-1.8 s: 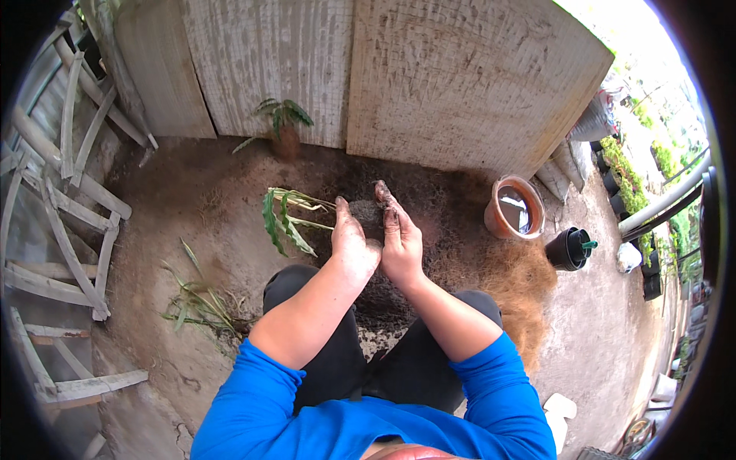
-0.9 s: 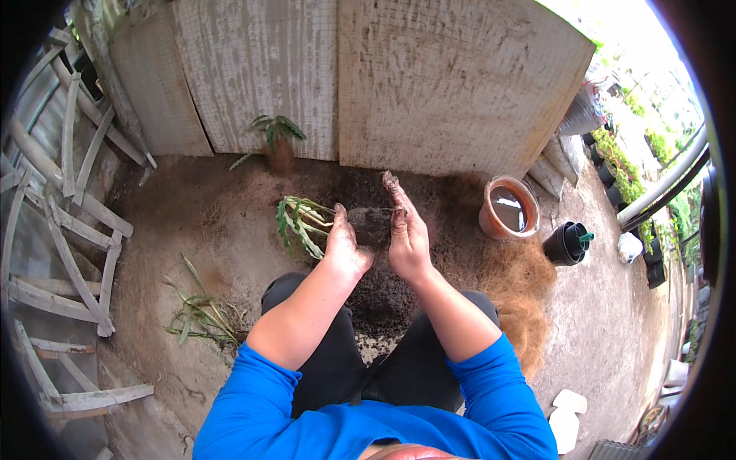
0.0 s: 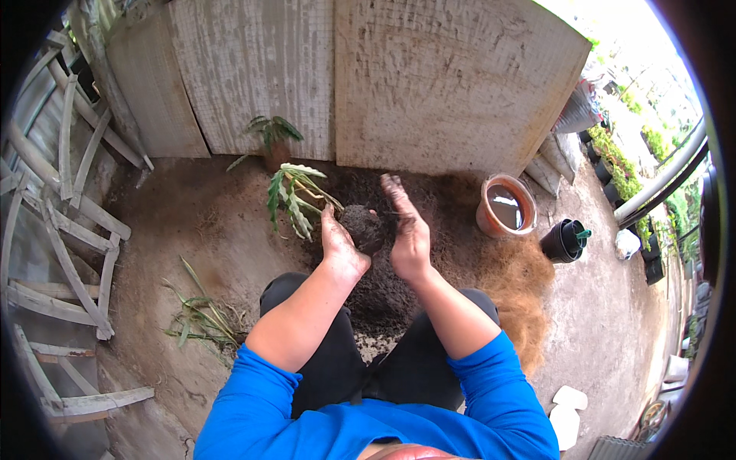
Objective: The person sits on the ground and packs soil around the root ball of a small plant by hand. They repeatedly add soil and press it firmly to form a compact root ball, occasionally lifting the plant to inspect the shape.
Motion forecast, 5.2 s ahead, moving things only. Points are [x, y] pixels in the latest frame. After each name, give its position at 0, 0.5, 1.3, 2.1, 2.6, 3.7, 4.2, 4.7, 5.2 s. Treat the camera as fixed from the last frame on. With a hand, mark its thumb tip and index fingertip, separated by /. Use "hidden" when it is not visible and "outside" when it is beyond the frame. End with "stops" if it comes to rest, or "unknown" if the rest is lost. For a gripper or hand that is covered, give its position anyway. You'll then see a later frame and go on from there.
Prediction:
leafy plant with soil root ball: [359, 227] [350, 232] [358, 223] [349, 220] [353, 223] [369, 231] [365, 228] [369, 227] [379, 232]
left hand: [326, 203]/[364, 204] [317, 206]/[354, 194] [326, 202]/[360, 198] [318, 197]/[350, 197] [329, 202]/[359, 204] [344, 209]/[373, 201] [334, 206]/[366, 209] [339, 204]/[371, 208] [340, 207]/[373, 209]
right hand: [407, 218]/[388, 183] [360, 235]/[347, 214] [376, 220]/[369, 188] [349, 246]/[365, 191] [363, 231]/[372, 191] [379, 229]/[383, 191] [384, 229]/[383, 193] [394, 226]/[389, 190] [418, 224]/[398, 191]

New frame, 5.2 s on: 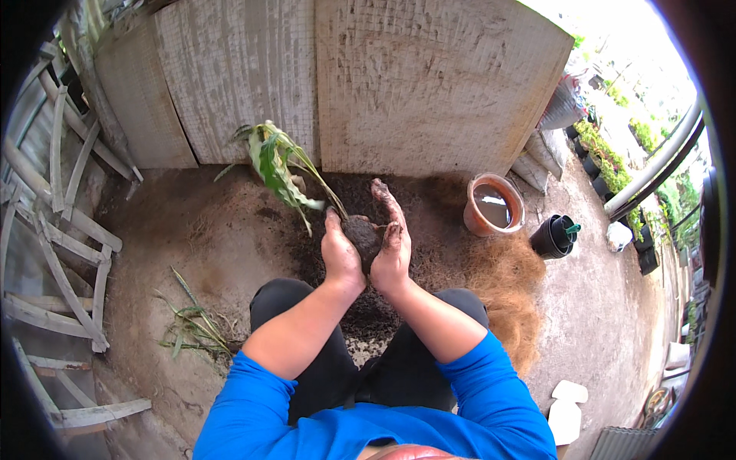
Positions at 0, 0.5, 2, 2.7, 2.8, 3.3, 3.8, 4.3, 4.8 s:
leafy plant with soil root ball: [361, 235] [365, 237] [367, 227] [385, 233] [386, 234] [420, 239] [423, 233] [433, 228] [426, 232]
left hand: [322, 212]/[355, 212] [325, 215]/[359, 217] [340, 204]/[366, 205] [351, 204]/[358, 196] [359, 197]/[372, 194] [401, 257]/[408, 235] [404, 246]/[406, 225] [419, 239]/[418, 213] [407, 248]/[422, 216]
right hand: [398, 225]/[377, 193] [404, 222]/[380, 194] [398, 204]/[372, 199] [401, 213]/[384, 208] [403, 211]/[386, 209] [436, 212]/[421, 215] [443, 208]/[425, 208] [455, 206]/[438, 201] [439, 210]/[429, 204]

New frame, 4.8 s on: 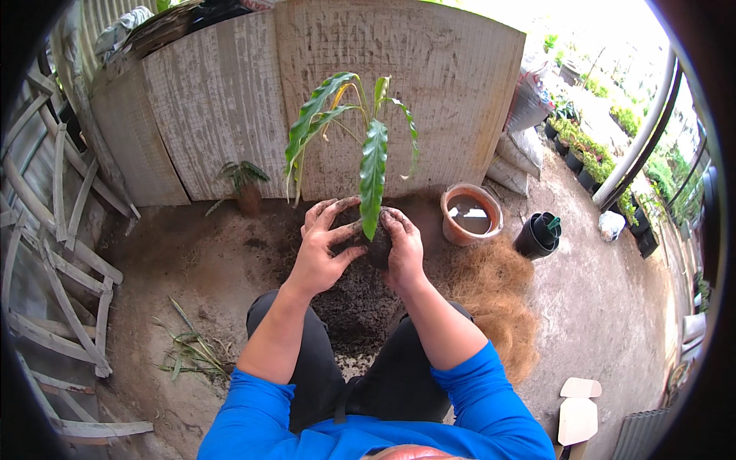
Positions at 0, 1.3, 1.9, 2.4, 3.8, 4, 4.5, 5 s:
leafy plant with soil root ball: [375, 236] [389, 226] [382, 228] [383, 229] [408, 222] [414, 222] [392, 223] [341, 235]
left hand: [360, 253]/[367, 221] [385, 259]/[366, 235] [380, 255]/[367, 240] [369, 245]/[366, 230] [323, 219]/[327, 204] [314, 211]/[322, 200] [255, 247]/[248, 235] [328, 206]/[352, 210]
right hand: [385, 215]/[377, 211] [408, 204]/[386, 204] [394, 210]/[387, 208] [391, 210]/[385, 209] [423, 199]/[408, 203] [427, 200]/[412, 203] [409, 200]/[393, 203] [353, 218]/[359, 205]

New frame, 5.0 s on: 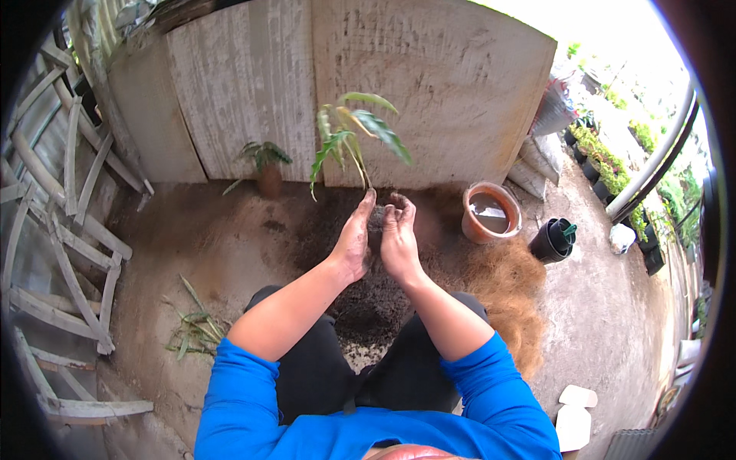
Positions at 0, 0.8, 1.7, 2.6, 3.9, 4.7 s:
leafy plant with soil root ball: [376, 223] [328, 209] [347, 215] [342, 205] [291, 217] [289, 217]
left hand: [367, 193]/[388, 200] [317, 184]/[324, 190] [340, 189]/[348, 196] [344, 207]/[351, 189] [288, 210]/[293, 204] [284, 211]/[291, 205]
right hand: [390, 207]/[395, 195] [352, 242]/[361, 232] [362, 230]/[366, 222] [362, 215]/[374, 208] [365, 285]/[367, 276] [365, 279]/[373, 269]

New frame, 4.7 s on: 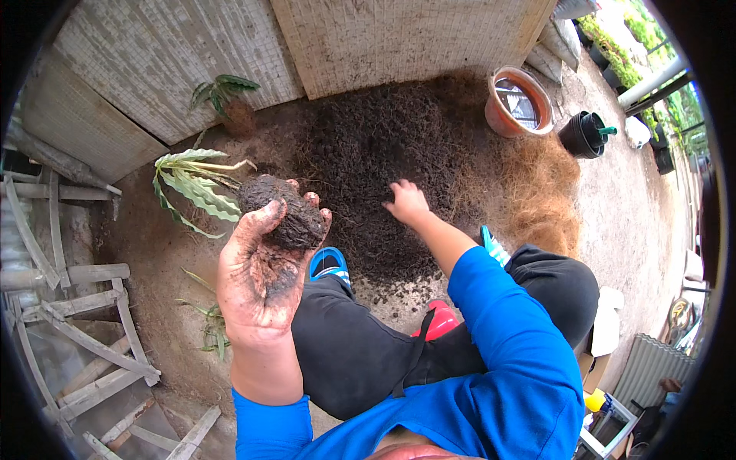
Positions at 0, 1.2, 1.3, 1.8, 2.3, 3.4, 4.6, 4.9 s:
leafy plant with soil root ball: [279, 210] [303, 194] [314, 194] [335, 177] [364, 165] [351, 159] [356, 157] [357, 161]
handful of dark soil: hidden [424, 164] [433, 158] [479, 129] [466, 125] [442, 154] [439, 147] [445, 157]
left hand: [267, 207]/[274, 185] [299, 182]/[303, 173] [307, 180]/[314, 172] [336, 164]/[338, 157] [365, 153]/[364, 147] [362, 147]/[351, 137] [362, 144]/[358, 138] [362, 145]/[359, 141]
right hand: [389, 204]/[394, 189] [427, 149]/[422, 143] [431, 150]/[426, 141] [474, 136]/[466, 115] [474, 106]/[461, 96] [452, 140]/[438, 126] [447, 137]/[438, 118] [451, 144]/[443, 126]

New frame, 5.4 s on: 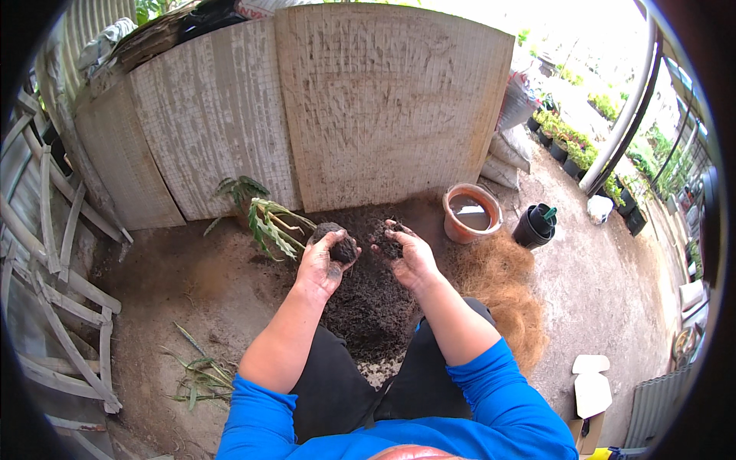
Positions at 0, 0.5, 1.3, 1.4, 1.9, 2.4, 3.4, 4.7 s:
handful of dark soil: [388, 240] [385, 234] [383, 234] [383, 235] [379, 237] [373, 236] [371, 234] [371, 228]
right hand: [390, 232]/[388, 223] [387, 228]/[383, 219] [389, 233]/[381, 219] [388, 232]/[381, 219] [390, 226]/[381, 220] [373, 234]/[369, 223] [371, 233]/[367, 221] [371, 230]/[368, 217]

